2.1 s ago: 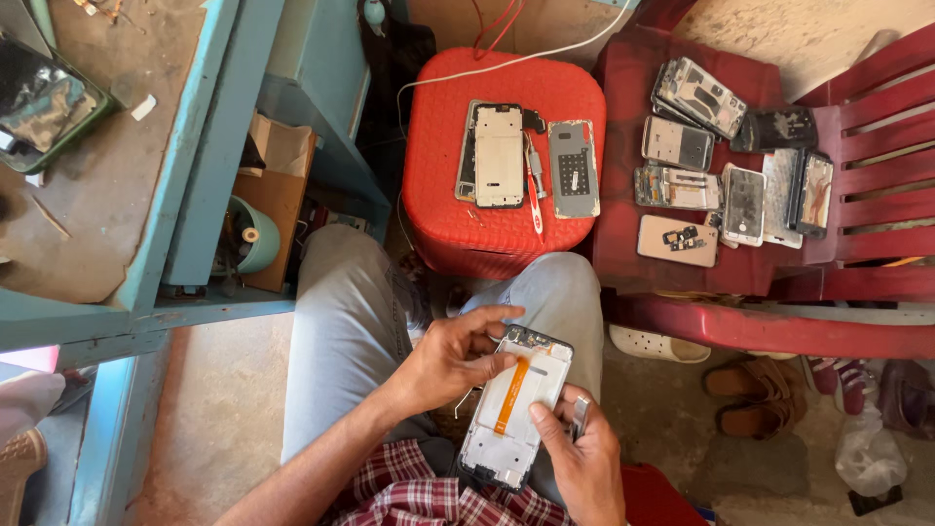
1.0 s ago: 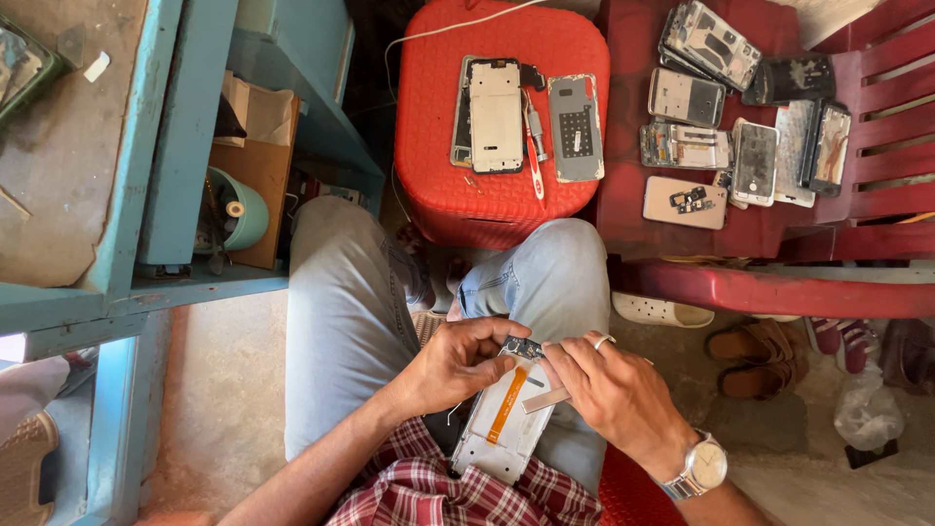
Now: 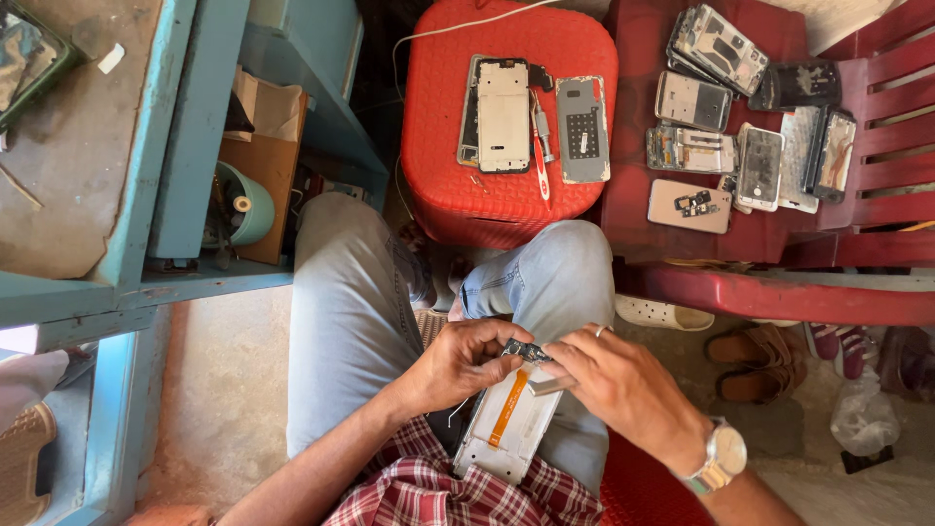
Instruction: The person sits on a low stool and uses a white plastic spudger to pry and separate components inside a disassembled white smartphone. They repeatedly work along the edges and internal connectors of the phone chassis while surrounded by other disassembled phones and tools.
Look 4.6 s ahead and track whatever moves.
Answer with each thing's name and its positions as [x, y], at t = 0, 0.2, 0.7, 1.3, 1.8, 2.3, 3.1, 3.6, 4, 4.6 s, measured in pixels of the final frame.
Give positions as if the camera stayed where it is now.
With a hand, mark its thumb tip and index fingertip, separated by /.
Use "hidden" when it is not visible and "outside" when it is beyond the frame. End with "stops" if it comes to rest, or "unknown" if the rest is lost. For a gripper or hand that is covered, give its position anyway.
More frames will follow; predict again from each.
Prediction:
flat silver tweezer-like pry tool: [554, 384] [552, 388] [540, 402] [537, 400] [569, 373] [588, 366] [595, 376] [558, 359] [568, 339] [573, 341]
left hand: [517, 361]/[529, 341] [517, 364]/[530, 343] [518, 365]/[532, 340] [513, 370]/[522, 341] [513, 372]/[525, 341] [512, 370]/[517, 332] stops
right hand: [554, 380]/[551, 348] [555, 382]/[549, 346] [553, 371]/[554, 341] [550, 374]/[549, 345] [566, 382]/[558, 343] [558, 370]/[560, 346] [561, 378]/[561, 358] [537, 357]/[547, 345] [541, 352]/[544, 348] [547, 356]/[546, 353]

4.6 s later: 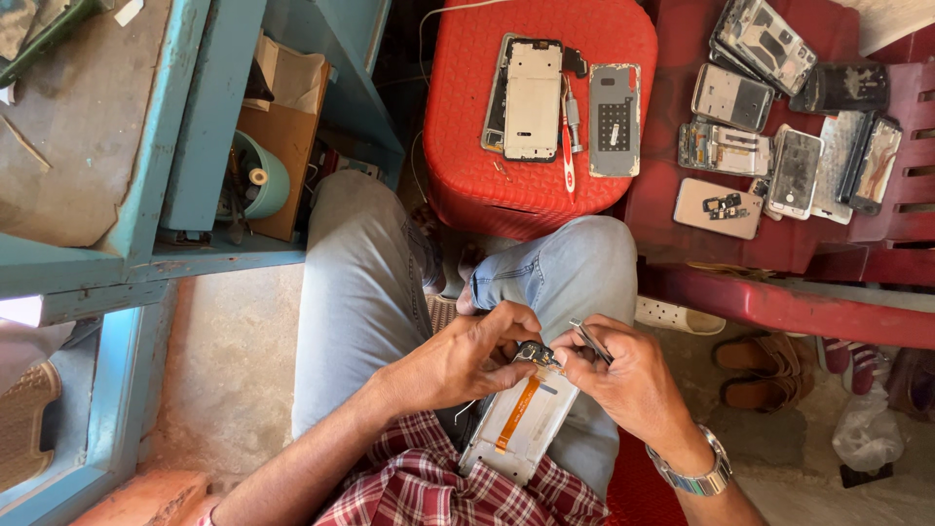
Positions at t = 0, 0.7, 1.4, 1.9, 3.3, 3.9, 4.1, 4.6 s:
flat silver tweezer-like pry tool: [592, 342] [586, 352] [585, 365] [559, 395] [568, 383] [554, 400] [553, 402] [584, 390]
right hand: [563, 356]/[562, 352] [560, 376]/[561, 348] [564, 374]/[570, 353] [563, 379]/[564, 349] [571, 385]/[564, 348] [565, 372]/[566, 351] [563, 373]/[567, 351] [565, 382]/[566, 350]

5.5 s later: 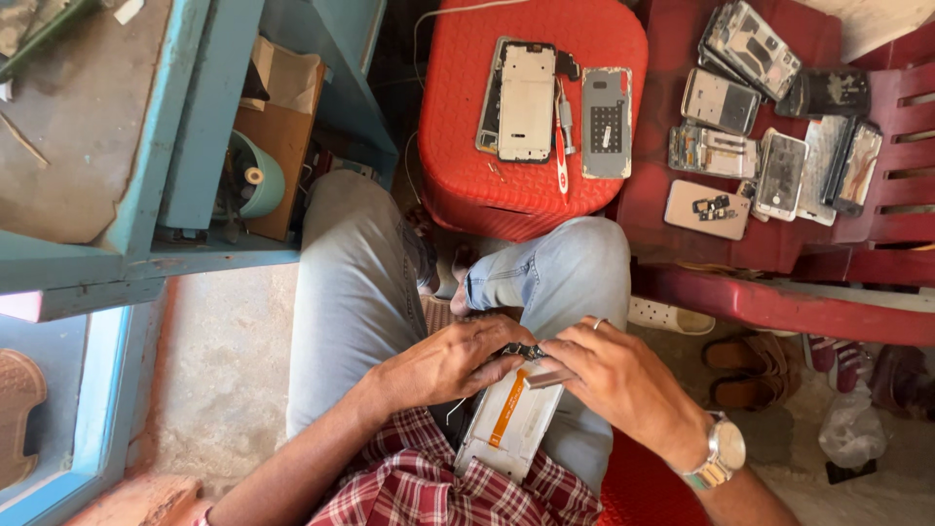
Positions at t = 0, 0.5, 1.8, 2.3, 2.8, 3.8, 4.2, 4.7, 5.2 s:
flat silver tweezer-like pry tool: [554, 377] [539, 396] [606, 400] [607, 394] [607, 395] [596, 412] [590, 412] [582, 426] [583, 419]
right hand: [555, 381]/[546, 345] [556, 378]/[551, 343] [580, 397]/[580, 379] [582, 389]/[579, 372] [580, 388]/[579, 370] [566, 399]/[575, 378] [561, 396]/[572, 378] [555, 406]/[569, 392] [554, 403]/[565, 383]

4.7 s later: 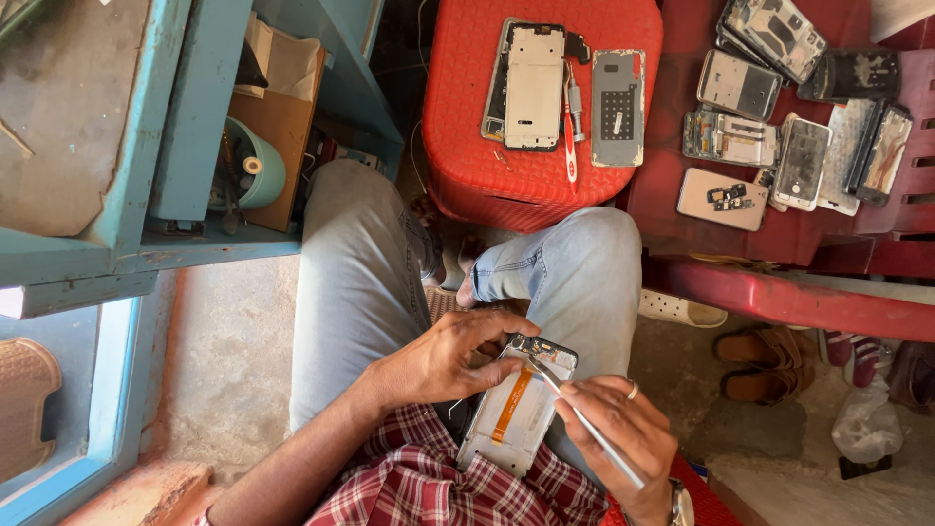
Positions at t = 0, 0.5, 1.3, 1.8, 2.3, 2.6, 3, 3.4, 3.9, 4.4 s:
flat silver tweezer-like pry tool: [586, 421] [587, 413] [571, 428] [569, 427] [568, 426] [569, 423] [569, 419] [565, 418] [572, 419] [606, 428]
left hand: [517, 372]/[534, 331] [517, 370]/[535, 328] [516, 369]/[534, 327] [517, 369]/[534, 326] [516, 369]/[533, 327] [517, 364]/[531, 323] [515, 360]/[528, 322] [515, 359]/[528, 321] [515, 358]/[531, 321] [510, 349]/[521, 326]
right hand: [559, 401]/[573, 386] [558, 397]/[569, 377] [548, 407]/[558, 388] [547, 414]/[553, 389] [548, 417]/[549, 392] [551, 410]/[553, 390] [551, 411]/[551, 388] [553, 414]/[548, 387] [544, 398]/[550, 377] [567, 407]/[576, 388]

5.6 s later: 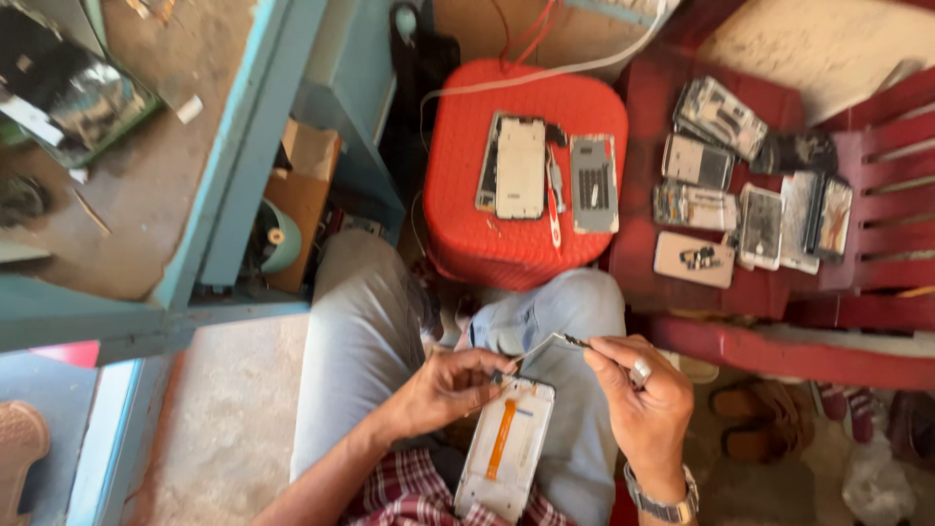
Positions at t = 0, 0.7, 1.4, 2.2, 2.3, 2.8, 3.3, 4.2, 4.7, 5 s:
white phone chassis with orange ribbon cable: [504, 449] [475, 375] [473, 365] [535, 381] [541, 379] [561, 386] [577, 378] [546, 367] [563, 342] [560, 337]
flat silver tweezer-like pry tool: [621, 365] [512, 167] [531, 148] [626, 326] [668, 336] [672, 390] [651, 357] [618, 409] [665, 328] [656, 321]
small black circuit board with thin white wire: [571, 340] [468, 131] [567, 93] stops
left hand: [496, 391]/[513, 373] [453, 334]/[456, 301] [451, 324]/[452, 293] [524, 341]/[527, 325] [529, 340]/[532, 323] [551, 347]/[552, 333] [570, 358]/[569, 338] [538, 331]/[539, 321] [562, 303]/[572, 287] [558, 298]/[565, 281]
right hand: [589, 353]/[597, 338] [499, 175]/[501, 166] [519, 157]/[521, 148] [597, 328]/[587, 319] [636, 332]/[611, 327] [695, 380]/[639, 372] [641, 365]/[610, 372] [631, 378]/[585, 393] [661, 319]/[655, 316] [651, 315]/[651, 303]

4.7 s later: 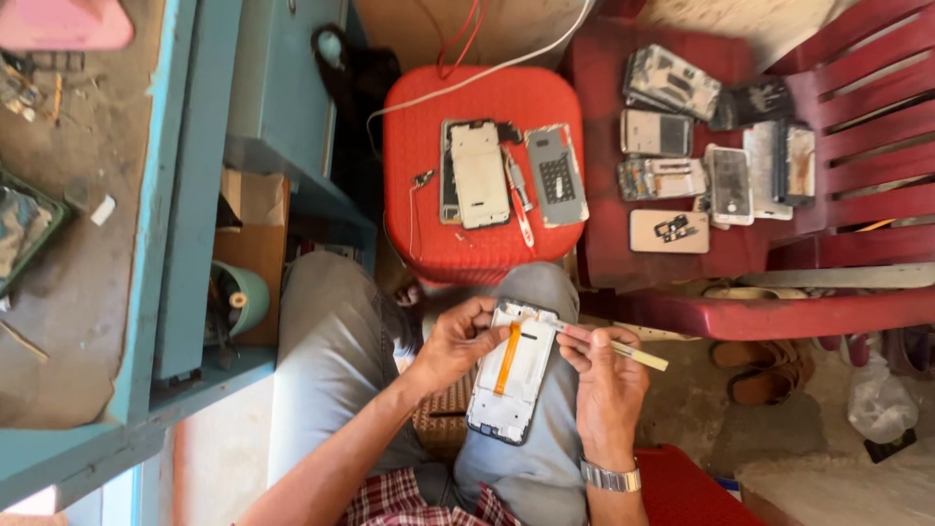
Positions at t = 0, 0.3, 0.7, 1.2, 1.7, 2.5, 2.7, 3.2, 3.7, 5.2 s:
white phone chassis with orange ribbon cable: [511, 373] [508, 367] [513, 354] [513, 356] stops
flat silver tweezer-like pry tool: [606, 343] [598, 336] [599, 336] [585, 338] stops
right hand: [600, 336]/[596, 330] [590, 333]/[592, 317] [582, 326]/[592, 318] [562, 321]/[565, 305] [562, 321]/[564, 307] [557, 322]/[563, 309] [557, 321]/[563, 310] [563, 321]/[563, 309] [562, 323]/[563, 311] [555, 322]/[557, 313]

